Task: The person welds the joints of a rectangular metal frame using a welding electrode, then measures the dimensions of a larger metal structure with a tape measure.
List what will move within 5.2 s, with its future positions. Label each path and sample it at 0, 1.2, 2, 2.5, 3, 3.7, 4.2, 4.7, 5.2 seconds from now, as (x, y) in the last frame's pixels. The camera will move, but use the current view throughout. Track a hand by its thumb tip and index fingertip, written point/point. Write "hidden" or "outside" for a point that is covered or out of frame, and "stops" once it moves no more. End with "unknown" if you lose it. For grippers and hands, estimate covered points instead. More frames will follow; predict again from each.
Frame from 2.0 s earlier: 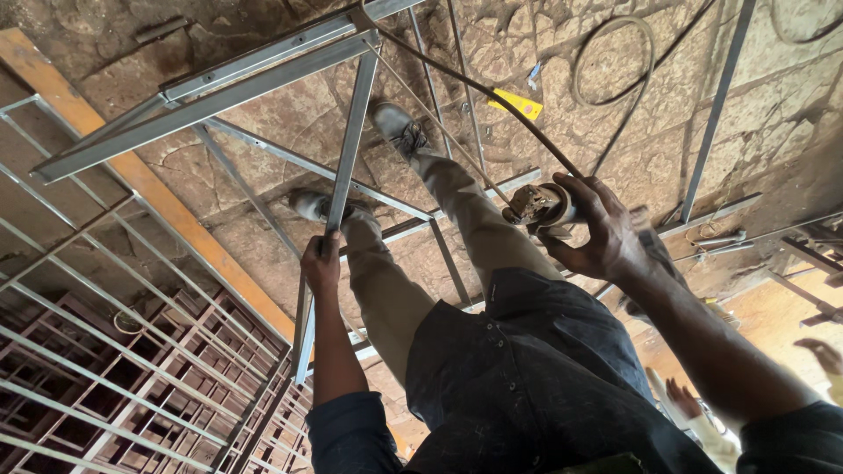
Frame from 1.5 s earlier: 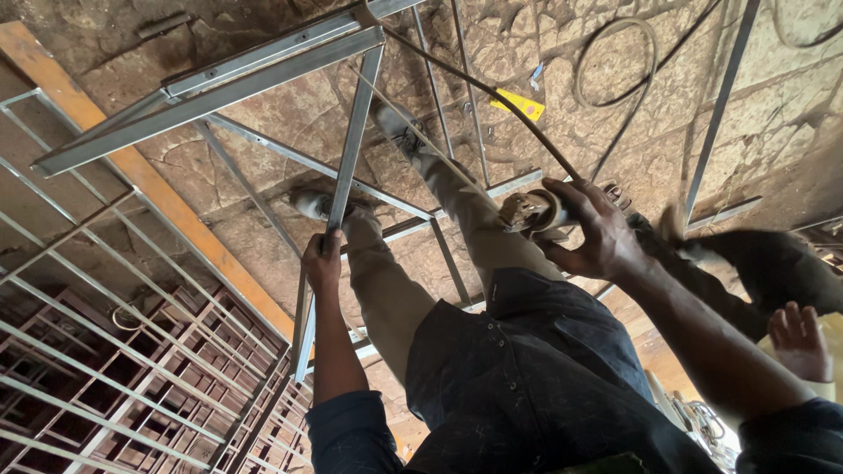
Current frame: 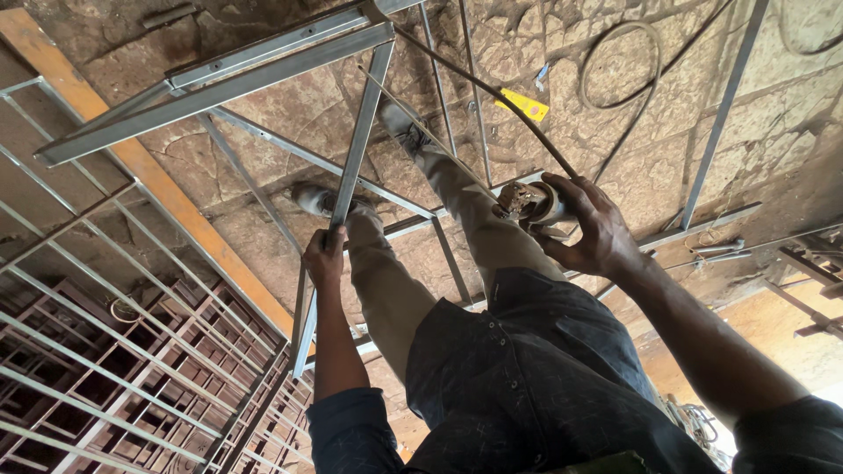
welding electrode holder with rod: (532, 204) (550, 199) (560, 192) (551, 197) (562, 194) (561, 199) (565, 193) (584, 189) (622, 186)
square steel tube crossbar: (356, 150) (357, 148) (362, 153) (360, 151) (357, 150) (357, 151) (359, 148) (366, 146) (381, 144)
left hand: (342, 227)/(333, 238) (343, 225)/(334, 233) (345, 227)/(336, 234) (347, 225)/(338, 235) (342, 228)/(336, 238) (342, 230)/(335, 240) (350, 227)/(342, 238) (353, 227)/(347, 235) (363, 230)/(347, 232)
right hand: (540, 242)/(551, 173) (544, 232)/(568, 169) (555, 244)/(592, 168) (553, 242)/(585, 171) (557, 238)/(594, 171) (560, 246)/(590, 173) (563, 243)/(594, 167) (570, 228)/(611, 162) (585, 237)/(617, 167)

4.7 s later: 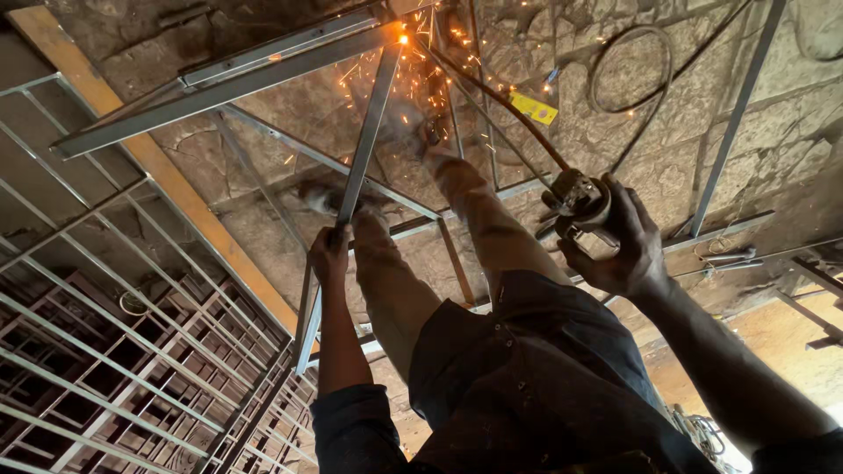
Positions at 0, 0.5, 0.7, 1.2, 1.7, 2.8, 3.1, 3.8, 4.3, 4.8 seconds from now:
welding electrode holder with rod: (580, 200) (615, 200) (576, 202) (461, 107) (371, 131) (372, 149) (367, 144) (366, 145) (370, 139) (378, 112)
square steel tube crossbar: (364, 147) (380, 147) (398, 148) (384, 183) (370, 212) (353, 235) (353, 232) (351, 230) (352, 233) (370, 197)
left hand: (345, 227)/(338, 235) (356, 231)/(339, 232) (356, 227)/(341, 225) (396, 175)/(391, 167) (357, 224)/(352, 228) (351, 257)/(343, 263) (340, 261)/(338, 252) (331, 260)/(333, 252) (332, 261)/(336, 254) (342, 254)/(340, 250)
right hand: (564, 237)/(607, 175) (577, 247)/(612, 181) (546, 268)/(554, 207) (478, 165)/(449, 90) (411, 175)/(348, 103) (369, 159)/(357, 138) (368, 156)/(356, 135) (367, 155)/(351, 134) (371, 150)/(351, 122) (402, 142)/(367, 93)

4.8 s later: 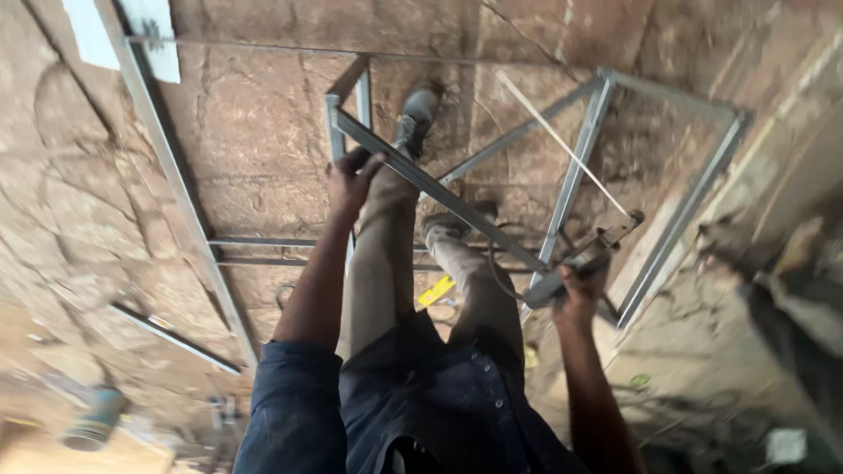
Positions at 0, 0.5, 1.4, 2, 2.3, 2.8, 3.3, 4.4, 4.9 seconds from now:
welding electrode holder with rod: (582, 261) (591, 439) (576, 444) (561, 441) (556, 443) (570, 449) (579, 454) (524, 226) (521, 223)
square steel tube crossbar: (461, 208) (454, 219) (472, 247) (469, 244) (467, 244) (473, 248) (477, 251) (471, 206) (464, 202)
left hand: (381, 161)/(372, 150) (338, 150)/(339, 150) (374, 174)/(373, 172) (376, 172)/(369, 162) (377, 172)/(371, 159) (383, 175)/(375, 162) (382, 176)/(380, 168) (382, 134)/(379, 127) (403, 121)/(376, 137)
right hand: (562, 277)/(591, 250) (560, 418)/(605, 431) (546, 427)/(582, 446) (539, 426)/(564, 441) (532, 425)/(558, 444) (544, 427)/(573, 451) (553, 432)/(582, 452) (532, 220)/(534, 207) (520, 220)/(514, 208)

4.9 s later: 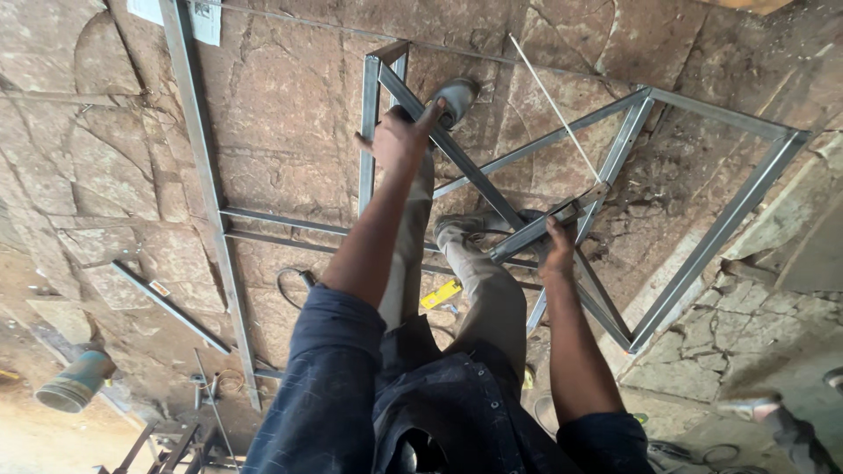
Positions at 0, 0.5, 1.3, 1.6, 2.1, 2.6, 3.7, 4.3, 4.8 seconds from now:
welding electrode holder with rod: (548, 225) (540, 227) (531, 207) (522, 207) (524, 209) (535, 210) (643, 268) (614, 319) (611, 318)
left hand: (441, 106)/(411, 122) (426, 98)/(401, 110) (385, 83)/(382, 105) (388, 87)/(383, 106) (394, 87)/(392, 110) (413, 104)/(388, 106) (430, 103)/(412, 109) (435, 105)/(419, 109) (434, 99)/(413, 100)
right hand: (548, 222)/(542, 210) (540, 228)/(551, 210) (509, 210)/(547, 185) (502, 212)/(539, 188) (501, 215)/(539, 190) (516, 213)/(547, 191) (628, 256)/(656, 255) (588, 314)/(631, 301) (579, 321)/(625, 302)

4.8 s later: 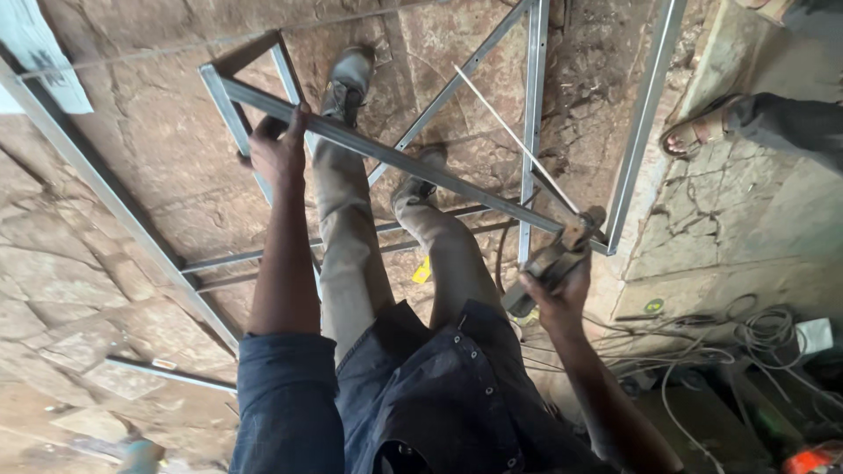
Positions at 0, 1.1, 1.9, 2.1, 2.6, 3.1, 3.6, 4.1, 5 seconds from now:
welding electrode holder with rod: (553, 263) (570, 244) (534, 263) (530, 260) (521, 245) (476, 224) (441, 199) (450, 216) (446, 246)
square steel tube crossbar: (411, 166) hidden (421, 151) (433, 155) (464, 154) (467, 150) (462, 152) (456, 149) (454, 153)
right hand: (524, 277)/(561, 243) (543, 254)/(568, 223) (514, 272)/(532, 238) (505, 275)/(528, 241) (493, 256)/(546, 227) (443, 244)/(477, 203) (410, 235)/(436, 179) (418, 249)/(442, 201) (421, 276)/(445, 218)

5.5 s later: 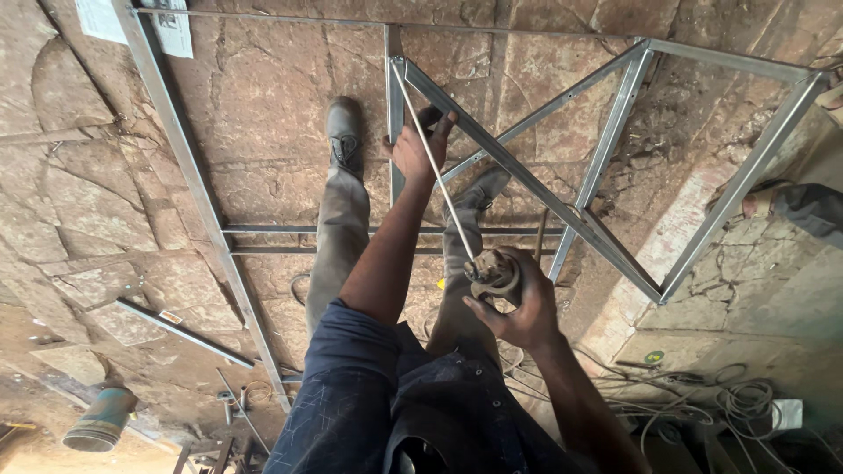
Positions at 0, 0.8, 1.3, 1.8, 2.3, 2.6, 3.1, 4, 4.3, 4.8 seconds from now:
welding electrode holder with rod: (495, 275) (497, 272) (506, 269) (503, 268) (504, 268) (505, 268) stops
right hand: (468, 298)/(497, 248) (468, 297)/(500, 240) (475, 292)/(510, 235) (474, 292)/(509, 234) (475, 291)/(510, 234) (476, 291)/(509, 234) stops

